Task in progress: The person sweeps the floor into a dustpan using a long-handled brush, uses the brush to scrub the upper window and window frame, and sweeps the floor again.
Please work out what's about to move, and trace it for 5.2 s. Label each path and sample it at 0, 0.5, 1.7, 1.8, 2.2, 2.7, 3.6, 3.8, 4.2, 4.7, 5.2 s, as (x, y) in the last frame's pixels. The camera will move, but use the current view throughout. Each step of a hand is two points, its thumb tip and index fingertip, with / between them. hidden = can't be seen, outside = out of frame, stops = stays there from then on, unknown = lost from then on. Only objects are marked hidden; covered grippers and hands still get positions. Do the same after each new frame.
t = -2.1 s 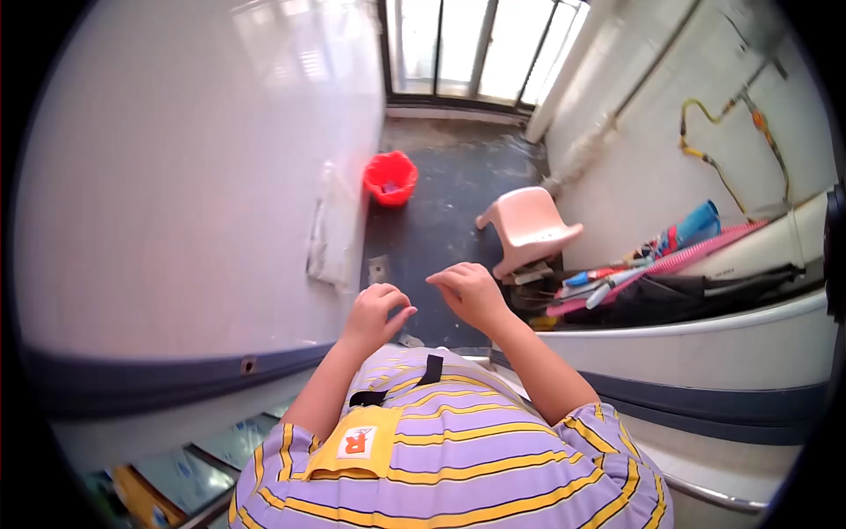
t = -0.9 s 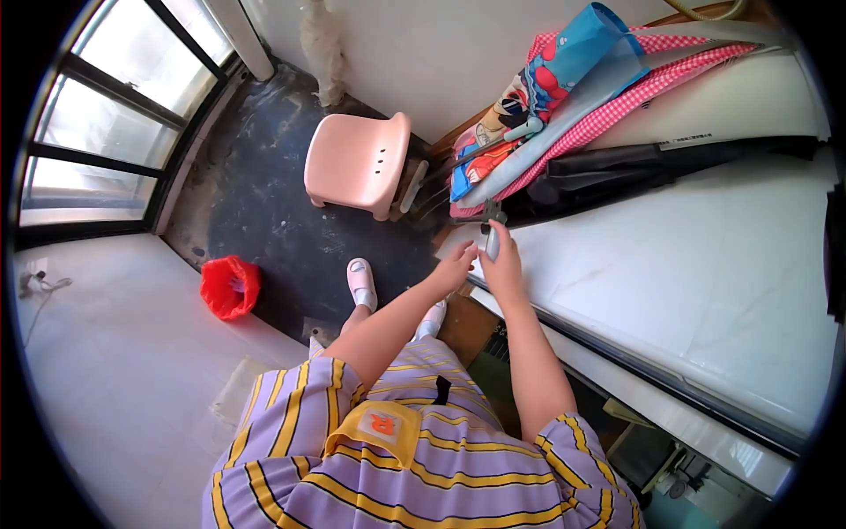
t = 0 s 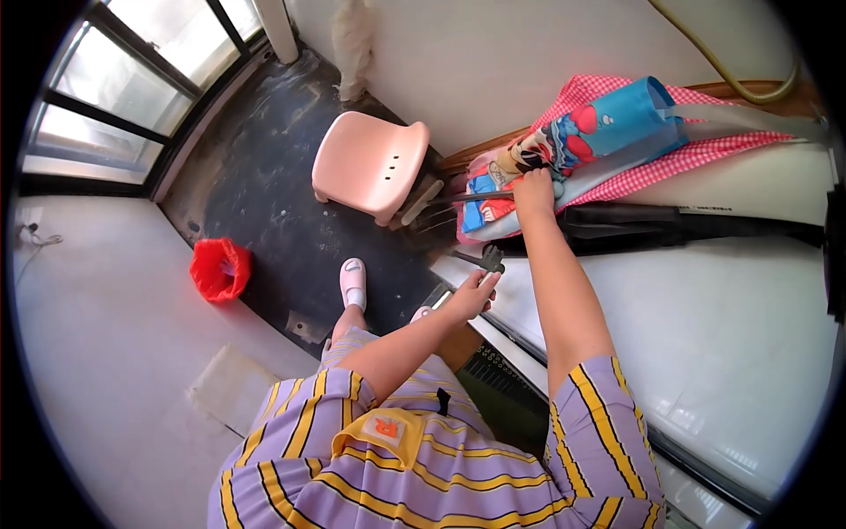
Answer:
long-handled broom with pale blue head: (469, 197) (450, 206) (304, 301) (304, 301) (296, 323) (279, 311) (260, 204) (278, 220) (259, 194) (296, 217) (331, 276)
dark green long-handled dustpan: (430, 238) (439, 302) (291, 456) (289, 454) (272, 480) (255, 466) (202, 405) (200, 408) (210, 412) (219, 395) (212, 406)
left hand: (498, 274)/(496, 283) (496, 315)/(494, 323) (346, 471)/(350, 463) (343, 470)/(347, 461) (299, 488)/(309, 486) (273, 479)/(288, 476) (216, 424)/(233, 424) (211, 425)/(229, 425) (212, 420)/(231, 419) (224, 401)/(229, 399) (218, 412)/(215, 414)
right hand: (522, 186)/(524, 186) (497, 215)/(500, 204) (311, 397)/(313, 377) (308, 400)/(309, 379) (294, 416)/(300, 411) (260, 368)/(257, 357) (232, 220)/(236, 214) (237, 215)/(238, 214) (225, 209)/(231, 205) (305, 251)/(305, 240) (297, 325)/(292, 319)

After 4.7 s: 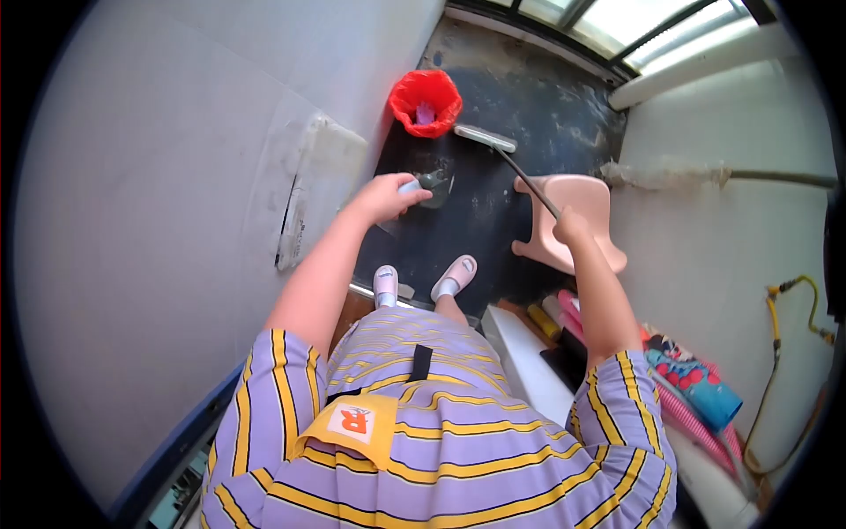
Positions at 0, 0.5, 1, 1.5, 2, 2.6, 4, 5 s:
long-handled broom with pale blue head: (521, 176) (487, 235) (503, 146) (514, 133) (573, 150) (587, 142) (612, 143) (615, 192)
dark green long-handled dustpan: (431, 186) (422, 170) (396, 178) (420, 201) (468, 171) (508, 116) (506, 129) (506, 129)
small pink plastic chair: (571, 221) (571, 221) (571, 221) (571, 221) (571, 221) (571, 221) (571, 221) (546, 229)
left hand: (429, 196)/(418, 196) (387, 183)/(367, 174) (356, 225)/(334, 219) (379, 230)/(355, 221) (485, 194)/(457, 185) (551, 98)/(531, 85) (612, 157)/(593, 145) (608, 201)/(598, 185)
right hand: (565, 226)/(567, 220) (552, 258)/(545, 248) (555, 169)/(545, 158) (571, 145)/(565, 137) (583, 204)/(583, 211) (575, 168)/(572, 164) (624, 204)/(623, 202) (559, 264)/(563, 277)

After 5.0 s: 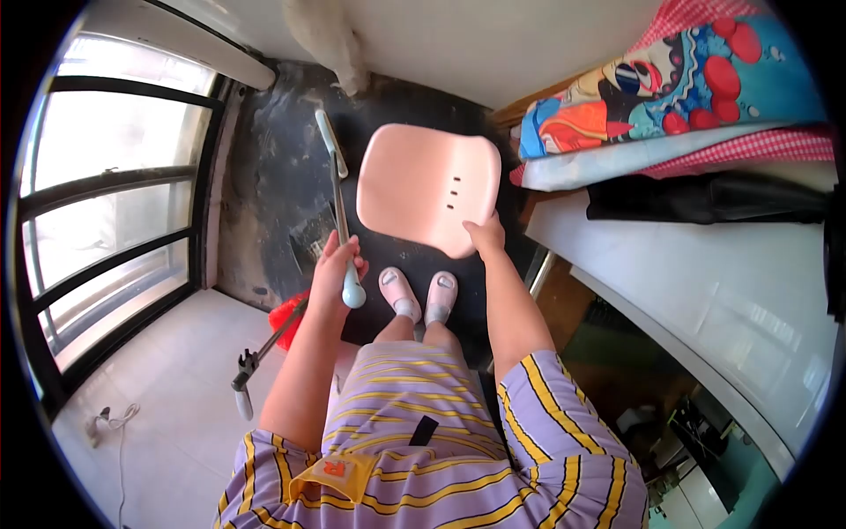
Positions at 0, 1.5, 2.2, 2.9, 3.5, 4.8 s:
long-handled broom with pale blue head: (338, 205) (385, 219) (457, 189) (411, 215) (408, 213) (221, 259)
dark green long-handled dustpan: (312, 246) (312, 246) (312, 246) (310, 255) (310, 256) (295, 256)
small pink plastic chair: (427, 188) (492, 253) stops
left hand: (352, 238)/(337, 227) (433, 275)/(411, 246) (219, 341)/(204, 320) (241, 363)/(220, 357) (249, 382)/(237, 382) (202, 376)/(200, 381)
right hand: (465, 224)/(486, 206) (430, 283)/(414, 289) (486, 254)/(491, 228) (436, 283)/(443, 251) (431, 267)/(436, 235) (263, 296)/(261, 260)

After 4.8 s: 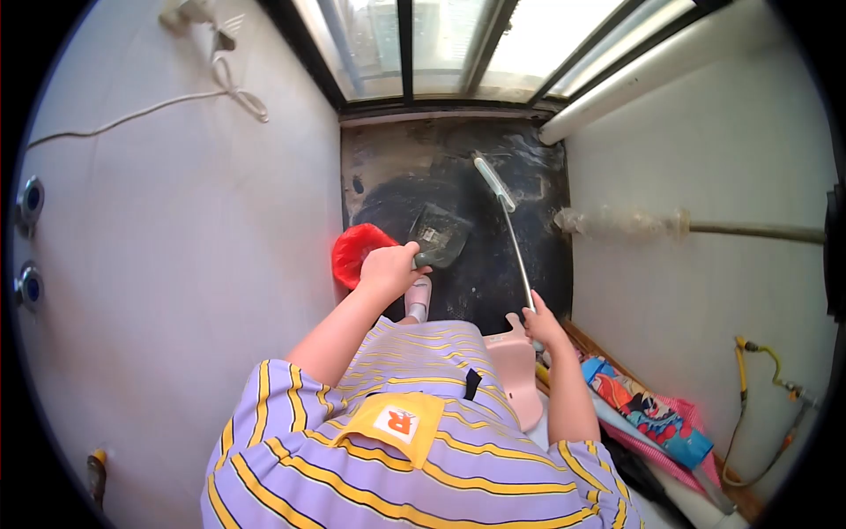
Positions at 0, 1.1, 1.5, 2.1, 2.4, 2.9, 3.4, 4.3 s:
long-handled broom with pale blue head: (516, 249) (391, 179) (405, 198) (410, 229) (399, 219) (388, 197) (388, 184) (392, 170)
dark green long-handled dustpan: (438, 235) (423, 221) (424, 227) (426, 228) (427, 231) (424, 227) (425, 223) (415, 205)
waste bin with red liner: (361, 255) (361, 255) (365, 262) (365, 285) stops
left hand: (427, 269)/(409, 261) (457, 251)/(441, 252) (462, 261)/(446, 261) (466, 262)/(451, 262) (465, 274)/(450, 274) (476, 268)/(463, 266) (457, 250)/(441, 258) (424, 225)/(406, 226)
right hand: (523, 311)/(532, 292) (467, 152)/(445, 148) (473, 154)/(453, 164) (468, 175)/(451, 187) (444, 156)/(431, 168) (406, 132)/(399, 142) (423, 118)/(416, 132) (422, 116)/(415, 123)

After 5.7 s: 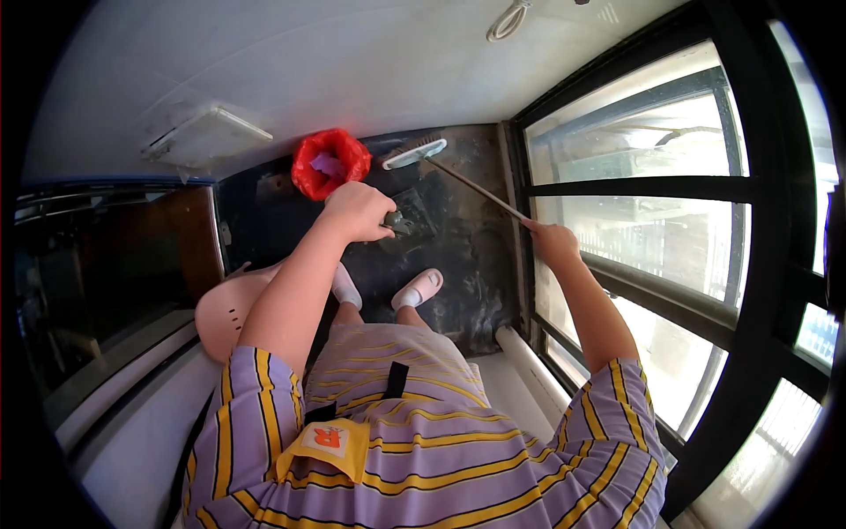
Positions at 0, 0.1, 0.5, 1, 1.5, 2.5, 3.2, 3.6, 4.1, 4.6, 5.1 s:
long-handled broom with pale blue head: (471, 185) (459, 177) (480, 172) (502, 175) (512, 175) (514, 192) (506, 207) (473, 219) (469, 205) (438, 223) (417, 244)
dark green long-handled dustpan: (408, 216) (408, 214) (407, 209) (416, 208) (426, 207) (432, 199) (444, 178) (433, 180) (416, 187) (392, 202) (380, 204)
left hand: (387, 235)/(381, 218) (390, 232)/(381, 217) (389, 230)/(384, 216) (402, 229)/(396, 213) (410, 227)/(404, 211) (424, 218)/(415, 200) (419, 176)/(408, 161) (429, 161)/(421, 144) (423, 170)/(414, 155) (392, 186)/(382, 170) (367, 194)/(361, 176)
right hand: (534, 234)/(527, 222) (523, 215)/(515, 207) (538, 208)/(530, 200) (547, 217)/(541, 207) (554, 223)/(549, 212) (533, 256)/(535, 239) (514, 268)/(516, 254) (487, 282)/(488, 267) (483, 269)/(486, 251) (466, 301)/(468, 281) (438, 315)/(440, 297)

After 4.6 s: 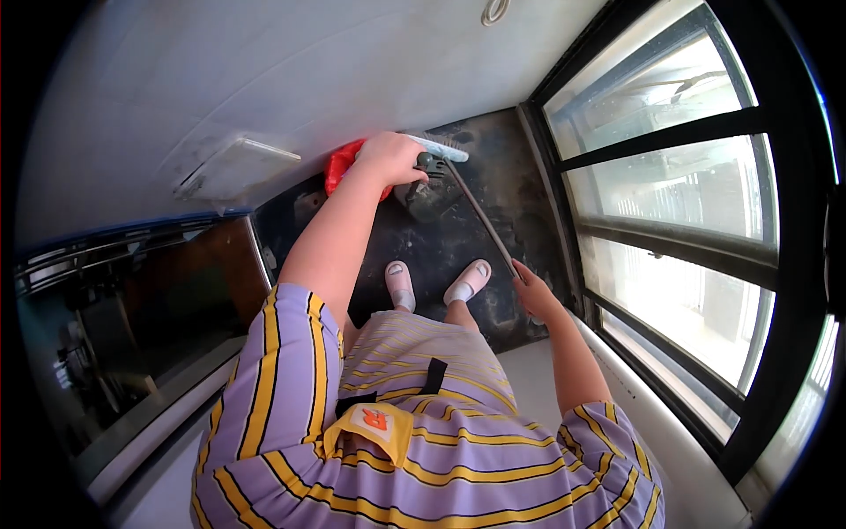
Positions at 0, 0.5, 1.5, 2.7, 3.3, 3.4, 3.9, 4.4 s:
long-handled broom with pale blue head: (476, 209) (459, 233) (478, 213) (465, 174) (463, 176) (479, 178) (463, 169) (467, 177)
dark green long-handled dustpan: (427, 193) (416, 197) (407, 191) (386, 210) (402, 231) (405, 228) (409, 221) (405, 219)
left hand: (424, 178)/(413, 165) (402, 189)/(393, 174) (375, 199)/(364, 188) (362, 257)/(348, 245) (364, 278)/(359, 269) (366, 278)/(361, 270) (384, 264)/(374, 253) (386, 257)/(377, 245)
right hand: (515, 281)/(514, 261) (490, 298)/(489, 281) (491, 274)/(494, 255) (528, 224)/(528, 202) (523, 196)/(511, 185) (538, 197)/(526, 185) (518, 195)/(508, 184) (533, 206)/(522, 195)

